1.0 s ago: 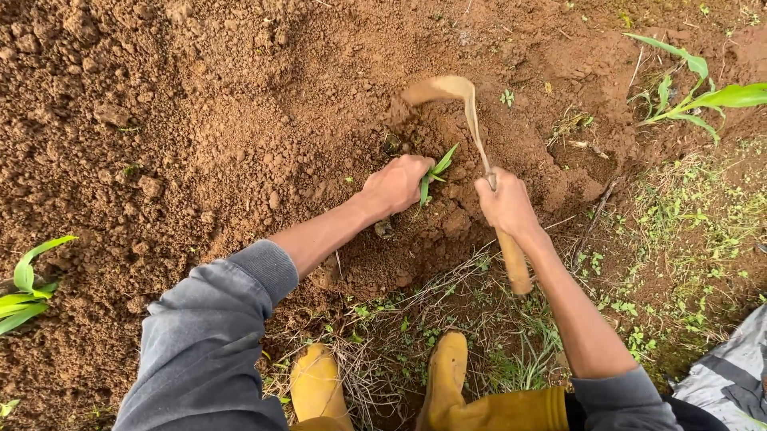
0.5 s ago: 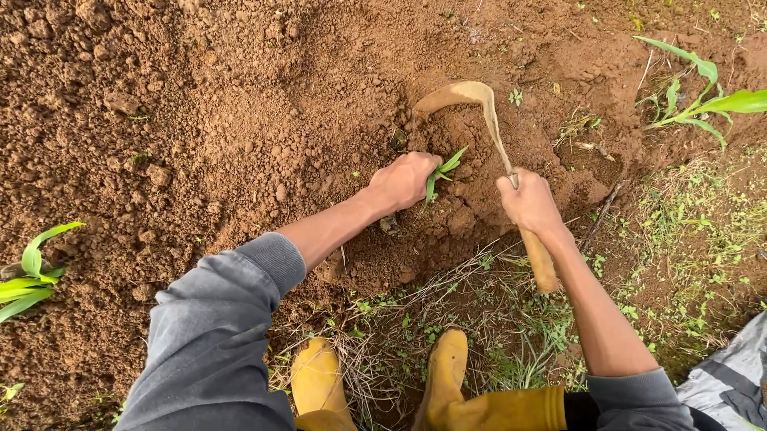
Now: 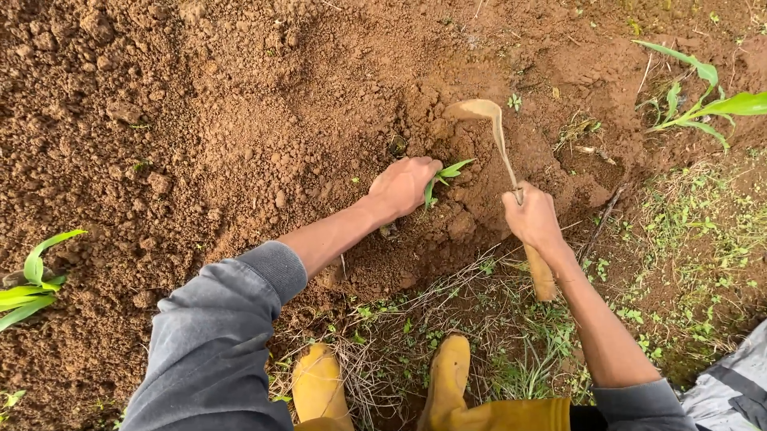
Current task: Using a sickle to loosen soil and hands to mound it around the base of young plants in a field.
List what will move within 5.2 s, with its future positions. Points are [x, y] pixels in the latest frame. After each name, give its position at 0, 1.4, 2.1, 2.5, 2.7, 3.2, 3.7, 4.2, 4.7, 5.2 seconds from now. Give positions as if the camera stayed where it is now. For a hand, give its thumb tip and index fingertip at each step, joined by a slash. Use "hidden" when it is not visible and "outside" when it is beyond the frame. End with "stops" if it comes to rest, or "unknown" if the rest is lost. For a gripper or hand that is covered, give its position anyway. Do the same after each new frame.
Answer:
curved sickle with wooden handle: [509, 170] [520, 156] [473, 110] [476, 106] [482, 98] [478, 107] [464, 96] [385, 94] [438, 96] [465, 103]
left hand: [420, 174]/[434, 176] [420, 180]/[433, 180] [426, 172]/[439, 171] [430, 174]/[438, 171] [429, 174]/[437, 171] [436, 182]/[440, 174] [433, 192]/[440, 179] [440, 196]/[435, 168] [348, 204]/[294, 172] [417, 168]/[379, 125]
right hand: [507, 199]/[507, 205] [526, 198]/[530, 194] [495, 152]/[499, 148] [499, 142]/[502, 137] [498, 142]/[501, 135] [496, 152]/[497, 146] [490, 144]/[491, 140] [409, 133]/[418, 144] [465, 123]/[462, 114] [485, 129]/[492, 139]

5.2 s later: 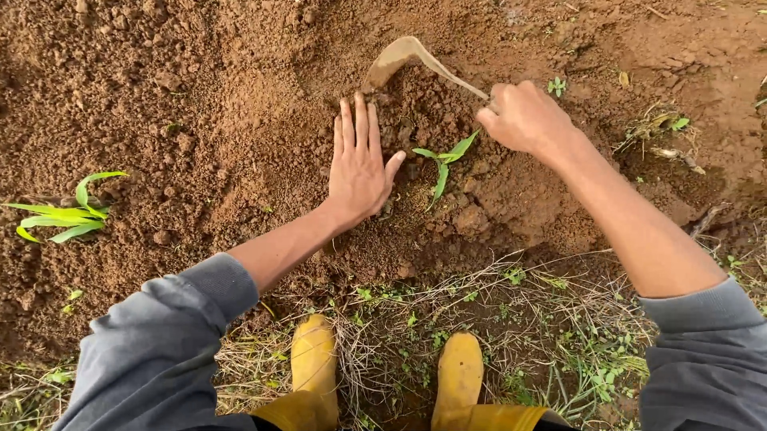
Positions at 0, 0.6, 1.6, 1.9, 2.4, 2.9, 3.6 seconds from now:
curved sickle with wooden handle: [470, 87] [559, 86] [491, 90] [510, 108] [587, 96] [580, 125] [633, 149]
left hand: [407, 153]/[371, 106] [399, 146]/[399, 146] [355, 5]/outside [390, 41]/[374, 12] [463, 85]/[454, 25] [454, 54]/[468, 20] [480, 89]/[489, 61]
right hand: [490, 118]/[499, 130] [558, 118]/[563, 123] [483, 107]/[490, 126] [505, 128]/[513, 147] [575, 122]/[576, 134] [577, 155]/[578, 158] [619, 171]/[618, 188]

